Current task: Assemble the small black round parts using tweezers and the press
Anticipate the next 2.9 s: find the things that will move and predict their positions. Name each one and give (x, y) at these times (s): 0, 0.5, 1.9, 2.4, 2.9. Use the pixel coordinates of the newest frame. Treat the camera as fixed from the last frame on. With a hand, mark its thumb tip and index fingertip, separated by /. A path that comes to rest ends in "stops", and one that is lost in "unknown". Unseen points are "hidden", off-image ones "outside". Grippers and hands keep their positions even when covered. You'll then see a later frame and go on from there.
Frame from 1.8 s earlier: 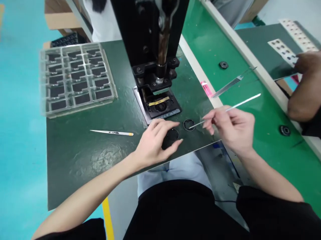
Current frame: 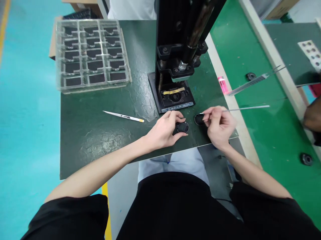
black round plastic part: (182, 127) (178, 95) (176, 97) stops
thin metal rod tool: (235, 109) (226, 134) hidden (235, 96) hidden
press lever with red handle: hidden hidden hidden (231, 35) outside
left hand: (186, 135)/(183, 120) (182, 103)/(172, 88) (176, 108)/(154, 89) (176, 108)/(154, 90) (176, 108)/(155, 87)
right hand: (212, 111)/(201, 118) (212, 124)/(206, 122) unknown

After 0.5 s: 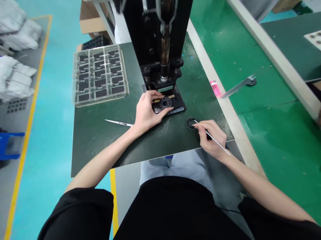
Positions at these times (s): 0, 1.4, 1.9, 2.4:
thin metal rod tool: (213, 138) hidden (197, 105) hidden
press lever with red handle: hidden hidden (180, 60) outside
left hand: (171, 110)/(160, 97) (167, 115)/(146, 99) (167, 114)/(146, 100) (167, 114)/(147, 97)

